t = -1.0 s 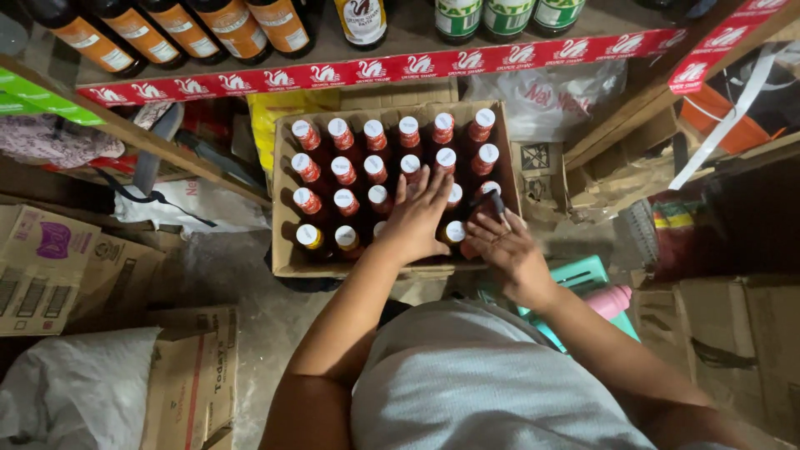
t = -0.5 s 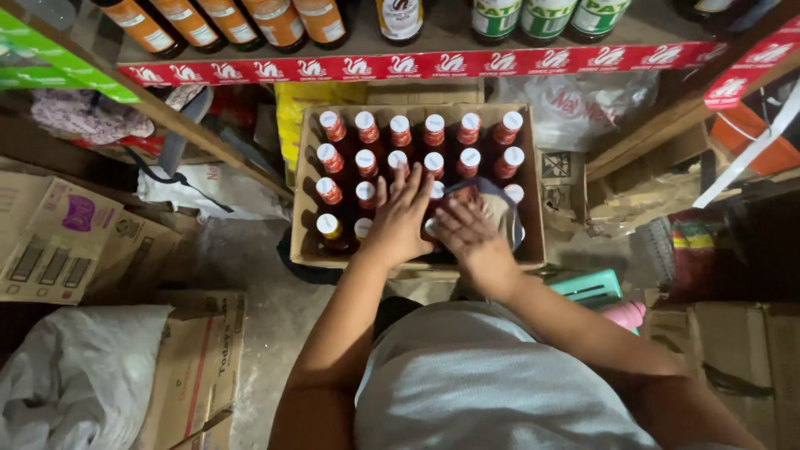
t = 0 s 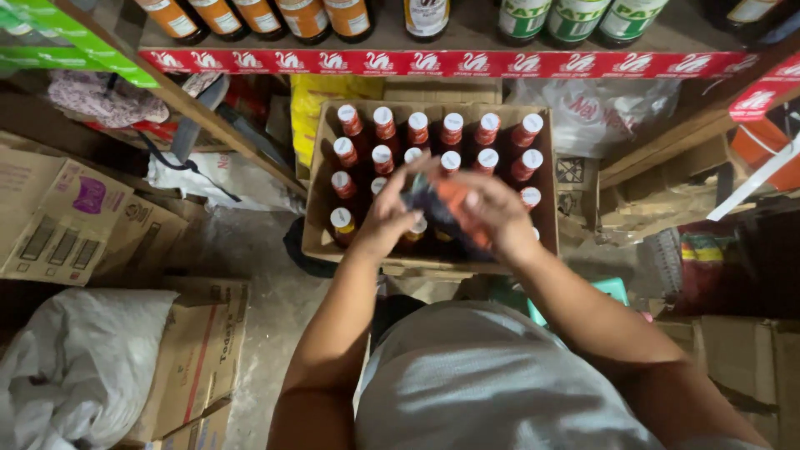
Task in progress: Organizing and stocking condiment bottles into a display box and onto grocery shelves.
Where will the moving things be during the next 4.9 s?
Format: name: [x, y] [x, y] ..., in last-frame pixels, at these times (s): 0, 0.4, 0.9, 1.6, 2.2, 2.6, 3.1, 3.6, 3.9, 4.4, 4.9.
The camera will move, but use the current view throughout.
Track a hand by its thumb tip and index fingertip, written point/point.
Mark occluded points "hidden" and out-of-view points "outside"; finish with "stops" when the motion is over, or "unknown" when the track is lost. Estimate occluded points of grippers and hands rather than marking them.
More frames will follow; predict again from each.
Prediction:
orange and dark cleaning cloth: [448, 206] [455, 171] [443, 222] [403, 186] [353, 178] [338, 195] [374, 220] [463, 194] [524, 184] [564, 180] [533, 186]
left hand: [427, 222]/[431, 158] [446, 185]/[455, 164] [431, 232]/[452, 221] [394, 207]/[406, 191] [333, 205]/[350, 191] [336, 234]/[346, 203] [397, 249]/[396, 219] [447, 219]/[448, 195] [516, 195]/[511, 173] [522, 206]/[519, 177] [523, 208]/[507, 199]
right hand: [468, 198]/[449, 182] [515, 168]/[514, 146] [486, 198]/[483, 181] [483, 205]/[478, 190] [483, 207]/[476, 192] [482, 207]/[477, 194] [483, 208]/[478, 193] [481, 214]/[486, 179] [522, 199]/[538, 164] [566, 194]/[576, 168] [516, 198]/[528, 181]

